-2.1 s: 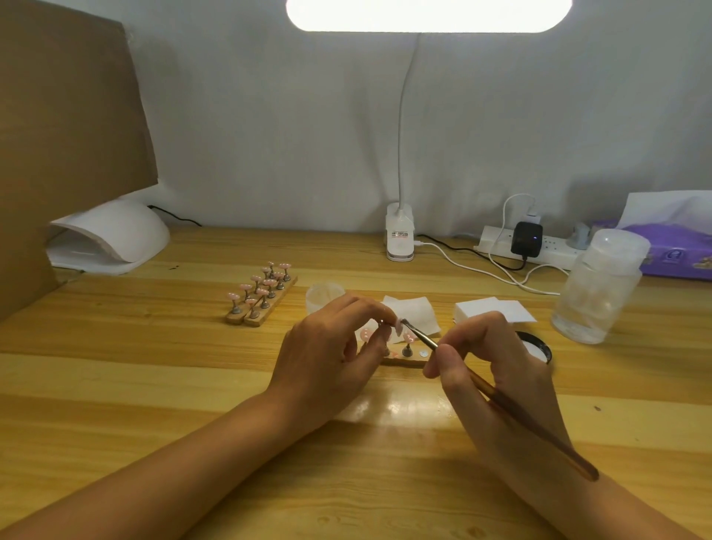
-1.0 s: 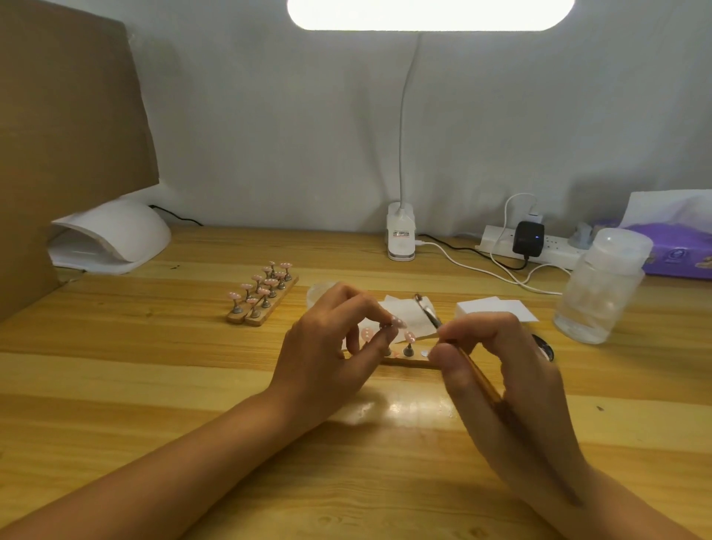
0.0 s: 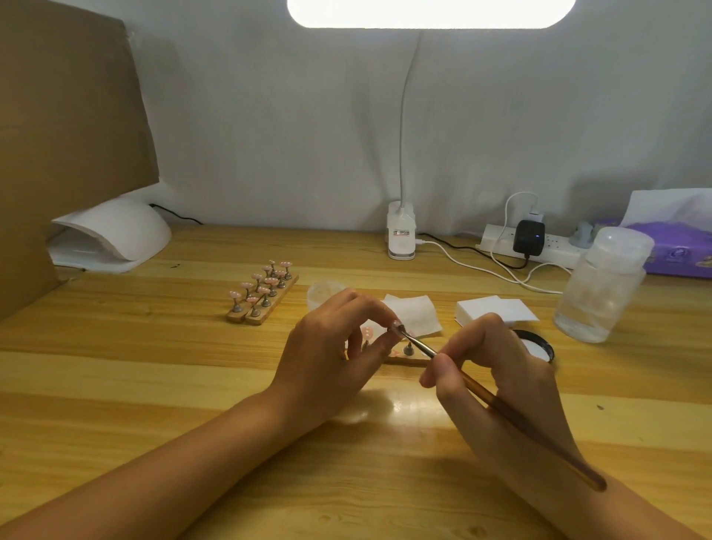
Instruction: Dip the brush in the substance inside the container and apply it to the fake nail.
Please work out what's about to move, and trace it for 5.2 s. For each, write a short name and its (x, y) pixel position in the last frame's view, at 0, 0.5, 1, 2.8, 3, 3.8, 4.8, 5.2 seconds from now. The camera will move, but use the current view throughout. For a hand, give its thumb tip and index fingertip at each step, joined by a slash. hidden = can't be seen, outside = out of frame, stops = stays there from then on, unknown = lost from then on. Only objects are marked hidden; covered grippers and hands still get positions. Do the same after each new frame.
thin brown nail brush: (500, 406) (496, 408) (518, 430) hidden (481, 380) (475, 370) (476, 362) (476, 363)
pink fake nail on small metal stand: (398, 327) (397, 330) (398, 327) (429, 353) (431, 349) (436, 348) (428, 341) (428, 341)
left hand: (396, 333)/(394, 324) (393, 335)/(394, 325) (395, 333)/(395, 328) (428, 360)/(397, 343) (418, 359)/(395, 331) (391, 362)/(387, 318) (389, 363)/(385, 318) (386, 357)/(383, 318)
right hand: (436, 361)/(441, 359) (431, 359)/(437, 354) (448, 372)/(450, 366) unknown

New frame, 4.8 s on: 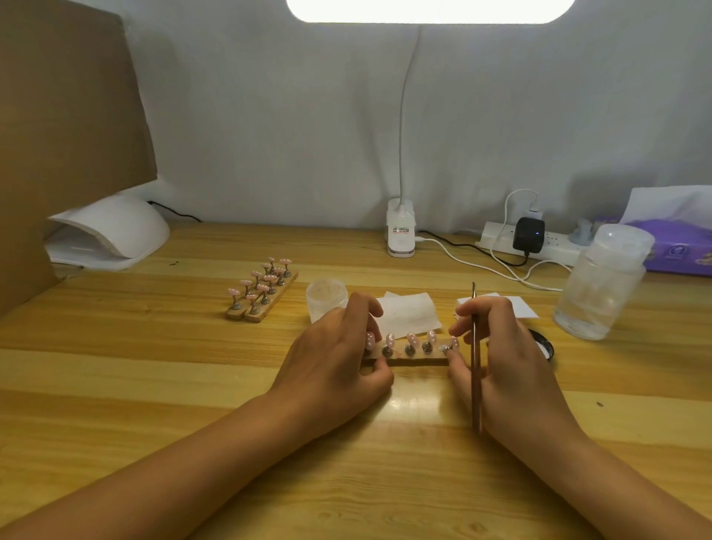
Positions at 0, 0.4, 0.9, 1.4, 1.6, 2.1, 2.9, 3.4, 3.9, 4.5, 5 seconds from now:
thin brown nail brush: (476, 359) (476, 360) (472, 375) (466, 384) (465, 383) (469, 376) (490, 371) (503, 376) (523, 361) (536, 369) (543, 383)
pink fake nail on small metal stand: (451, 346) (449, 346) (433, 342) (424, 345) (426, 344) (414, 332) (425, 323) (419, 324) (413, 322) (410, 317) (413, 323)
left hand: (389, 360)/(385, 316) (386, 354)/(383, 315) (416, 353)/(413, 323) (419, 355)/(419, 335) (422, 360)/(424, 333) (410, 342)/(405, 339) (417, 331)/(419, 328) (411, 340)/(420, 329) (408, 333)/(415, 329) (401, 328)/(409, 319) (407, 334)/(414, 324)
right hand: (444, 354)/(456, 310) (443, 352)/(456, 311) (416, 356)/(446, 311) (414, 362)/(438, 316) (414, 362)/(439, 318) (409, 353)/(437, 313) (447, 328)/(451, 310) (445, 338)/(459, 328) (457, 334)/(456, 326) (455, 334)/(459, 325) (454, 350)/(460, 342)

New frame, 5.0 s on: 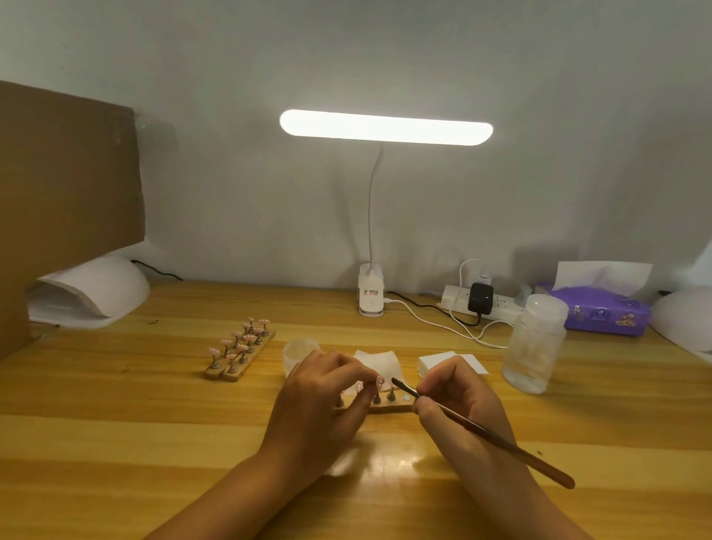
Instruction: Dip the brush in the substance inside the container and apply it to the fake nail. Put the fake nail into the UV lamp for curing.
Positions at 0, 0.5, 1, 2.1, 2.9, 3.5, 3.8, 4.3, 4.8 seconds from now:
thin brown nail brush: (482, 432) (483, 423) (447, 439) (443, 411) (328, 336) (327, 351) (335, 346) (643, 350) outside
wooden holder strip with fake nails: (378, 404) (378, 404) (378, 404) (369, 403) (356, 410) (361, 413) (427, 428) outside outside
pink fake nail on small metal stand: (392, 393) (392, 393) (392, 393) (392, 393) (392, 393) (388, 395) (442, 403) hidden hidden
pink fake nail on small metal stand: (378, 381) (378, 381) (390, 395) (403, 392) (403, 392) (400, 391) (451, 392) hidden hidden
left hand: (373, 391)/(379, 381) (374, 392)/(378, 383) (396, 403)/(385, 381) (358, 404)/(344, 369) (325, 354)/(328, 374) (323, 362)/(324, 379) (333, 364)/(340, 389) (652, 369)/(668, 388) outside
right hand: (411, 404)/(416, 397) (422, 377)/(420, 370) (386, 413)/(400, 390) (406, 399)/(415, 371) (392, 397)/(421, 331) (321, 413)/(424, 370) (386, 473)/(475, 358) (688, 356)/outside outside

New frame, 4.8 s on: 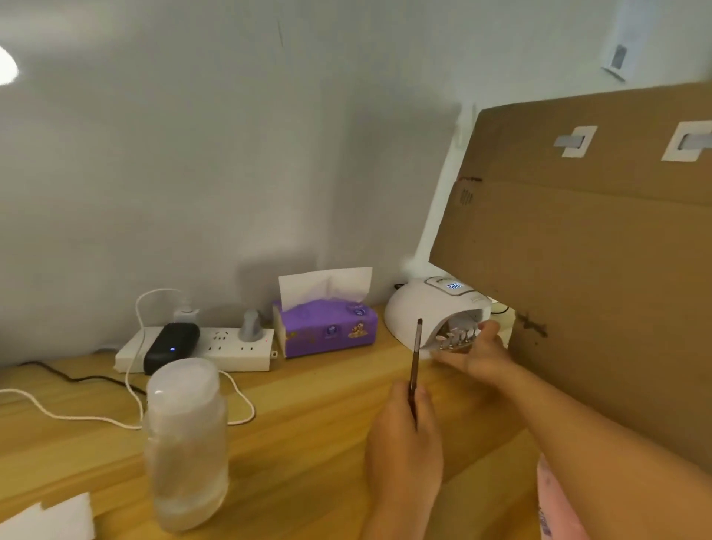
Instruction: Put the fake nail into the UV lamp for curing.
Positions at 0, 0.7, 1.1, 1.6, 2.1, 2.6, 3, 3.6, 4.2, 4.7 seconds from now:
thin brown nail brush: (415, 367) (408, 361) (407, 362) (408, 362) (409, 364) (411, 365) (407, 363) stops
wooden holder strip with fake nails: (458, 341) (467, 334) (470, 329) (479, 334) (489, 340) (479, 343) (486, 341) (463, 328) (451, 327) (449, 328)
right hand: (431, 353)/(480, 324) (452, 342)/(480, 327) (450, 341)/(487, 331) (470, 355)/(506, 345) (480, 351)/(509, 339) (470, 345)/(493, 348) (479, 347)/(498, 361) (467, 335)/(476, 336) (449, 333)/(455, 332) (441, 331)/(458, 334)

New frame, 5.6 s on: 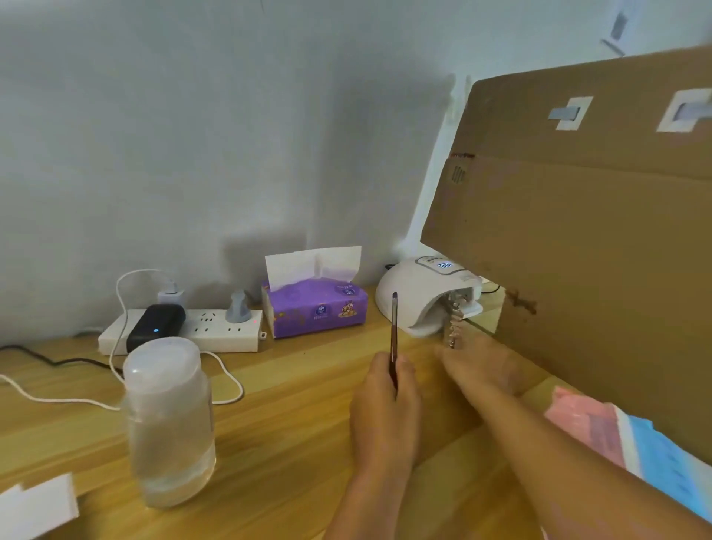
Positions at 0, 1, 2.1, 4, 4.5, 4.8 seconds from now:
thin brown nail brush: (394, 340) (397, 341) (399, 343) hidden outside outside
wooden holder strip with fake nails: (453, 330) (453, 328) (473, 322) (482, 335) hidden hidden
right hand: (439, 342)/(459, 345) (436, 331)/(463, 334) (459, 328)/(473, 344) unknown

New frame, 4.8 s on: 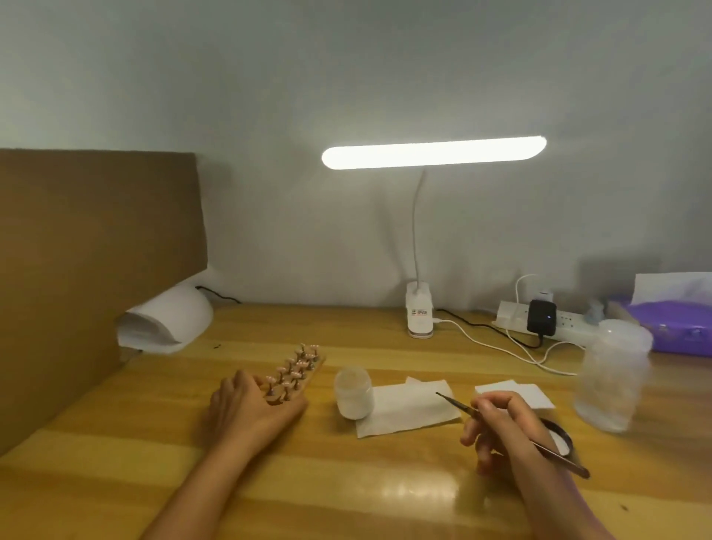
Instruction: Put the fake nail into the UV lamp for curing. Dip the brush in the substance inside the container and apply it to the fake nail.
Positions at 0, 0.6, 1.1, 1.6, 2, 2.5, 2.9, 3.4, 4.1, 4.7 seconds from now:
thin brown nail brush: (512, 434) (536, 436) (532, 442) (533, 443) (548, 445) (541, 450) (535, 447) (532, 447) hidden hidden
wooden holder strip with fake nails: (298, 381) (300, 380) (297, 378) (280, 374) (371, 394) (427, 464) stops
left hand: (302, 392)/(257, 378) (295, 386)/(269, 376) (293, 385)/(278, 378) (273, 383)/(259, 377) (327, 426)/(337, 415) (402, 470)/(405, 447) (413, 476)/(407, 419) (433, 491)/(414, 399) unknown
right hand: (475, 402)/(468, 407) (504, 398)/(483, 414) (512, 400)/(479, 425) (516, 398)/(473, 416) (523, 400)/(494, 392) (499, 413)/(486, 404) (494, 416)/(484, 406) (493, 418)/(483, 404) unknown

